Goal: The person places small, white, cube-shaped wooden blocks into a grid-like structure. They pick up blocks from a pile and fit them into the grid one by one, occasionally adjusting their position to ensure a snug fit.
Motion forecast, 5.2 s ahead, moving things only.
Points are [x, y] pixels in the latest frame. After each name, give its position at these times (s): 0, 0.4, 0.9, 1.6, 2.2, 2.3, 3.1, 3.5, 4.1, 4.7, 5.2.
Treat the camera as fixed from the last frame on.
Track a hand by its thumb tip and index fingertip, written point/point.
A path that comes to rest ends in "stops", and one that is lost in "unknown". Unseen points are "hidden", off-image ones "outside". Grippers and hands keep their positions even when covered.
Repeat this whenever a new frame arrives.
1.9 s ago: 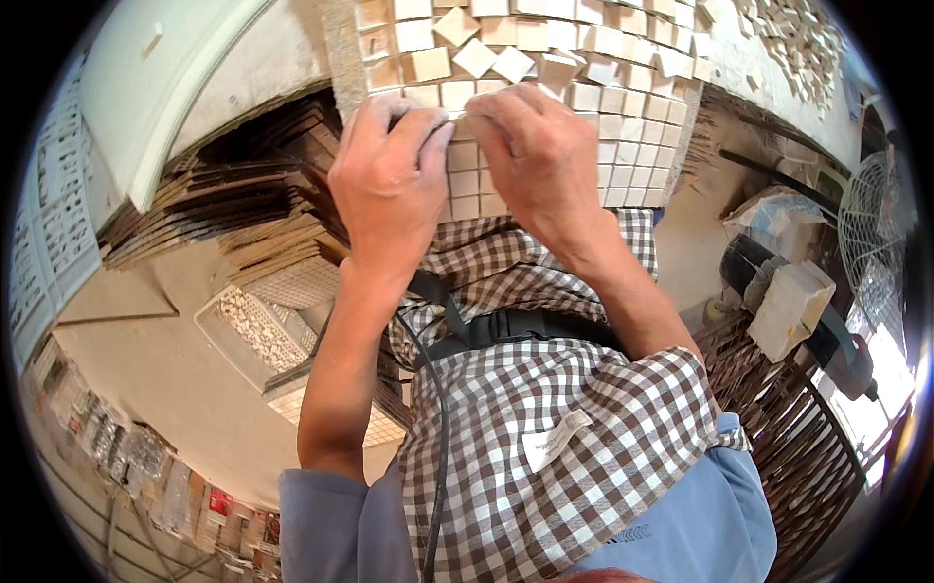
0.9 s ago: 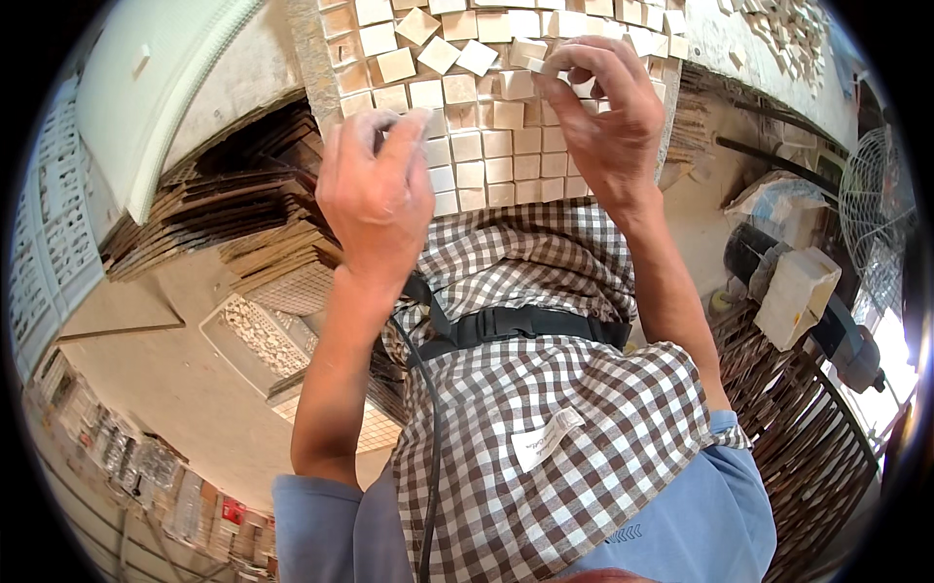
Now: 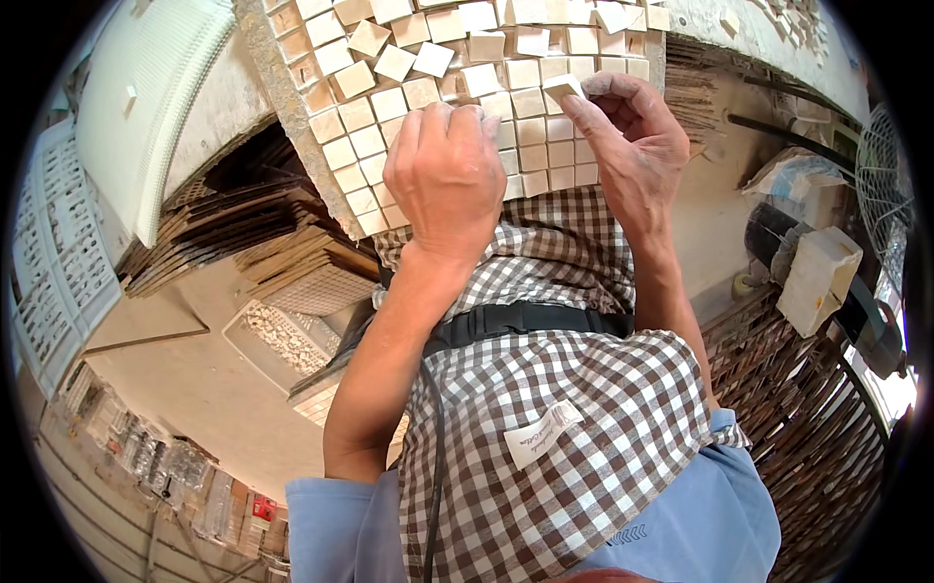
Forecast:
small cream square block: [563, 89] [531, 107] [470, 138] [462, 113] [466, 112] [456, 112] stops
small beige square block: [486, 47] [486, 47] [486, 47] [486, 47] [486, 47] [486, 47] [480, 50] [443, 133] [423, 126] stops
left hand: [490, 118]/[476, 123] [478, 121]/[467, 119] [462, 136]/[468, 128] [442, 146]/[436, 123] [444, 140]/[455, 114] [444, 137]/[453, 113] [431, 88]/[427, 63] [376, 144]/[381, 118] [421, 146]/[415, 119] [415, 172]/[400, 157] [442, 188]/[432, 173]
right hand: [569, 97]/[583, 82] [554, 110]/[550, 105] [486, 137]/[483, 123] [482, 126]/[471, 105] [500, 115]/[495, 101] [518, 97]/[514, 77] [512, 51]/[514, 46] [476, 118]/[472, 114] [450, 118]/[443, 112] [506, 138]/[499, 127] [485, 178]/[482, 168]

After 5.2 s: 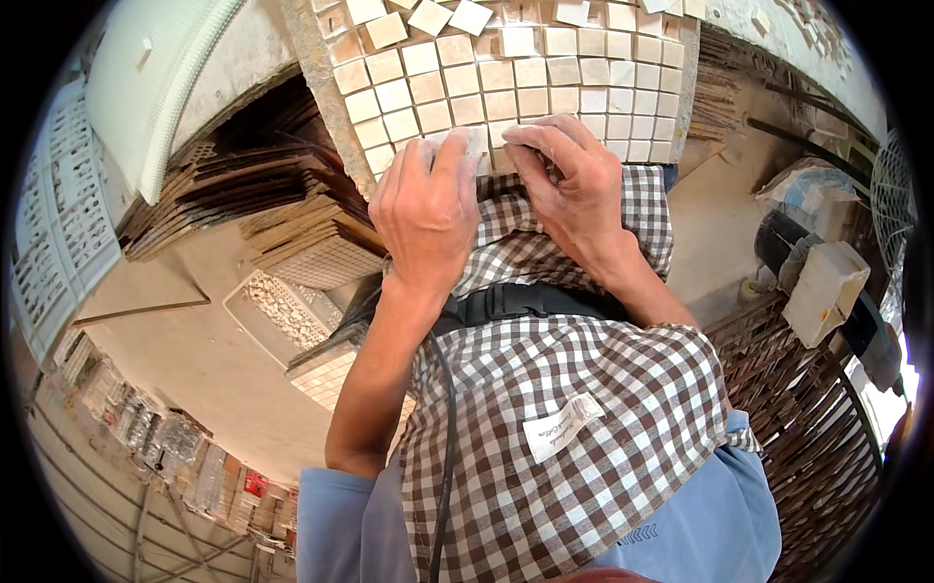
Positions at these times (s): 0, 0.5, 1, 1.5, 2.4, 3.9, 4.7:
small white square block: [518, 41] [518, 41] [518, 41] [518, 41] [518, 41] [555, 8] [556, 14]
small white square block: [572, 12] [572, 12] [572, 12] [572, 12] [572, 12] hidden outside
left hand: [468, 156]/[461, 138] [470, 150]/[461, 127] [461, 149]/[458, 127] [455, 154]/[462, 134] [508, 71]/[503, 74] [541, 27]/[534, 7] [525, 35]/[540, 22]
right hand: [515, 148]/[514, 137] [529, 143]/[527, 131] [541, 143]/[539, 130] [546, 143]/[541, 130] [579, 61]/[577, 44] [573, 30]/[576, 22] [600, 17]/outside

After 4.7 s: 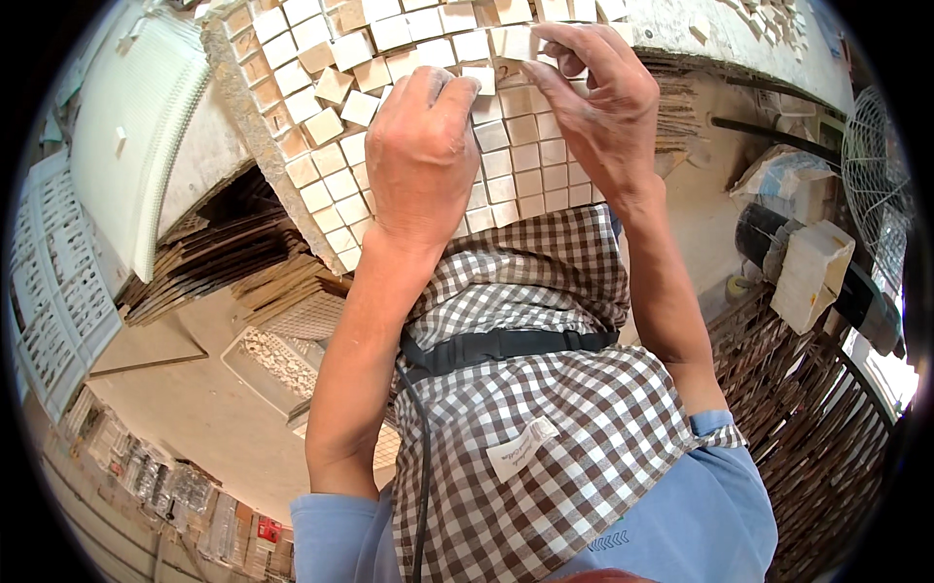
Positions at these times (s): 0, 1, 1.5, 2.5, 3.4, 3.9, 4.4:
small white square block: [479, 80] [479, 78] [480, 77] [509, 74] stops
small white square block: [520, 42] [522, 80] [517, 76] [537, 70] stops
left hand: [458, 100]/[468, 86] [501, 91]/[498, 67] [472, 77]/[484, 84] [490, 92]/[489, 67] [487, 87]/[481, 60] [498, 101]/[505, 85] [489, 119]/[495, 100]
right hand: [527, 67]/[534, 37] [531, 91]/[529, 72] [528, 98]/[530, 68] [575, 71]/[573, 56] [561, 76]/[577, 57] [532, 130]/[546, 89] [527, 144]/[529, 101]

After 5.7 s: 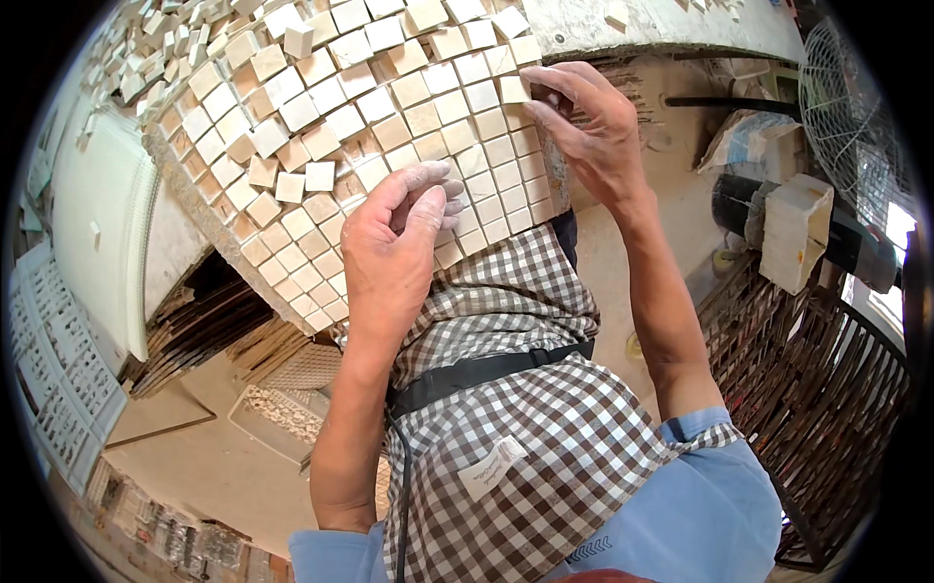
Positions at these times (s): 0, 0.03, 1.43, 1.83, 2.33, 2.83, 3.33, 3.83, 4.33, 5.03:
left hand: [435, 187]/[442, 168] [436, 187]/[443, 168] [446, 138]/[442, 127] [440, 139]/[439, 129] [455, 133]/[450, 122] [458, 115]/[443, 113] [413, 152]/[403, 135] [436, 137]/[410, 145] [426, 134]/[405, 131] [393, 183]/[388, 171]
right hand: [530, 105]/[525, 71] [528, 104]/[522, 71] [489, 97]/[492, 85] [503, 120]/[493, 104] [504, 125]/[491, 117] [488, 108]/[482, 99] [523, 158]/[517, 145] [543, 147]/[537, 132] [493, 202]/[488, 190] [455, 185]/[451, 173]

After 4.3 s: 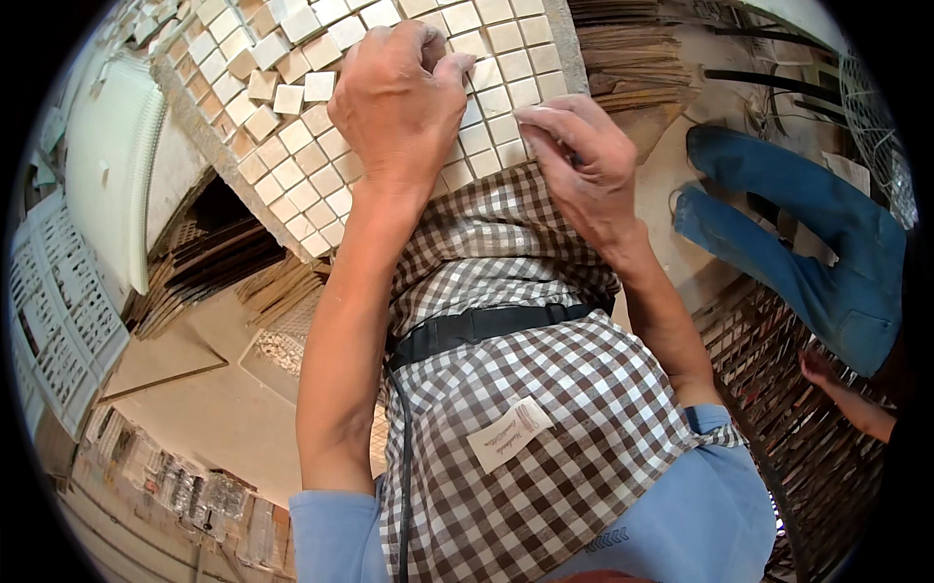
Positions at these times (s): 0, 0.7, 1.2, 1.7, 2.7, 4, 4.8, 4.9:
small white square block: hidden [488, 99] [466, 114] [471, 115] [473, 115] hidden hidden hidden
left hand: [456, 57]/[433, 52] [417, 104]/[412, 91] [456, 132]/[446, 121] [463, 136]/[451, 133] [452, 128]/[441, 115] [452, 103]/[441, 94] [462, 99]/[462, 68] [466, 91]/[470, 63]
right hand: [527, 132]/[522, 117] [486, 111]/[482, 98] [489, 133]/[478, 125] [496, 140]/[483, 126] [495, 112]/[488, 99] [488, 88]/[486, 81] [501, 59]/[521, 40] [527, 55]/[539, 41]

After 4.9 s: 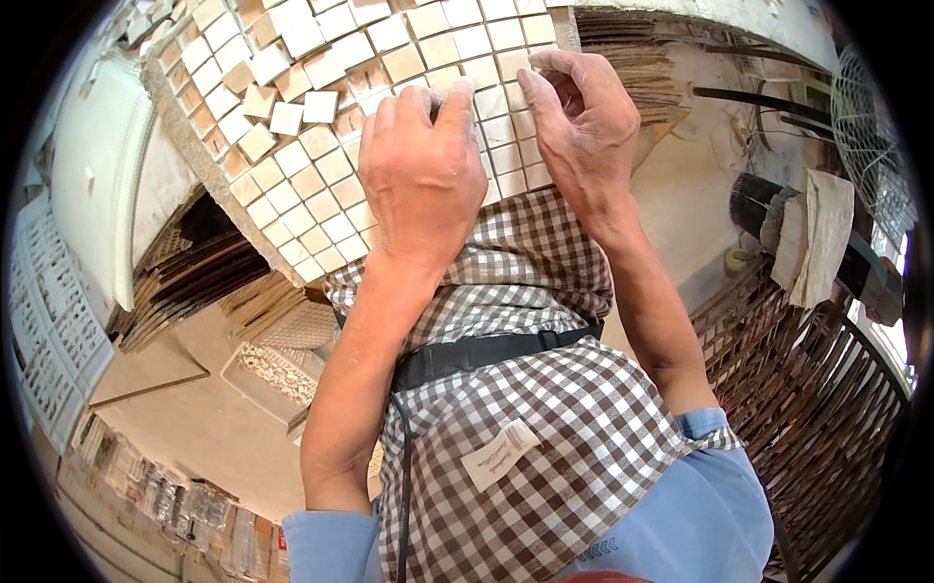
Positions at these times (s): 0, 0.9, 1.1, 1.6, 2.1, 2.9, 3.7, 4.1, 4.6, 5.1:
left hand: [460, 113]/[466, 86] [423, 98]/[424, 83] [426, 103]/[429, 86] [430, 101]/[435, 82] [432, 114]/[429, 79] [431, 125]/[423, 85] [445, 122]/[441, 100] [431, 120]/[422, 103] [430, 124]/[424, 108] [436, 118]/[434, 104]
right hand: [523, 79]/[537, 65] [483, 87]/[484, 79] [497, 88]/[497, 80] [503, 89]/[503, 79] [481, 123]/[485, 115] [481, 120]/[477, 110] [529, 124]/[527, 113] [535, 130]/[532, 116] [538, 126]/[538, 115] [549, 126]/[547, 114]

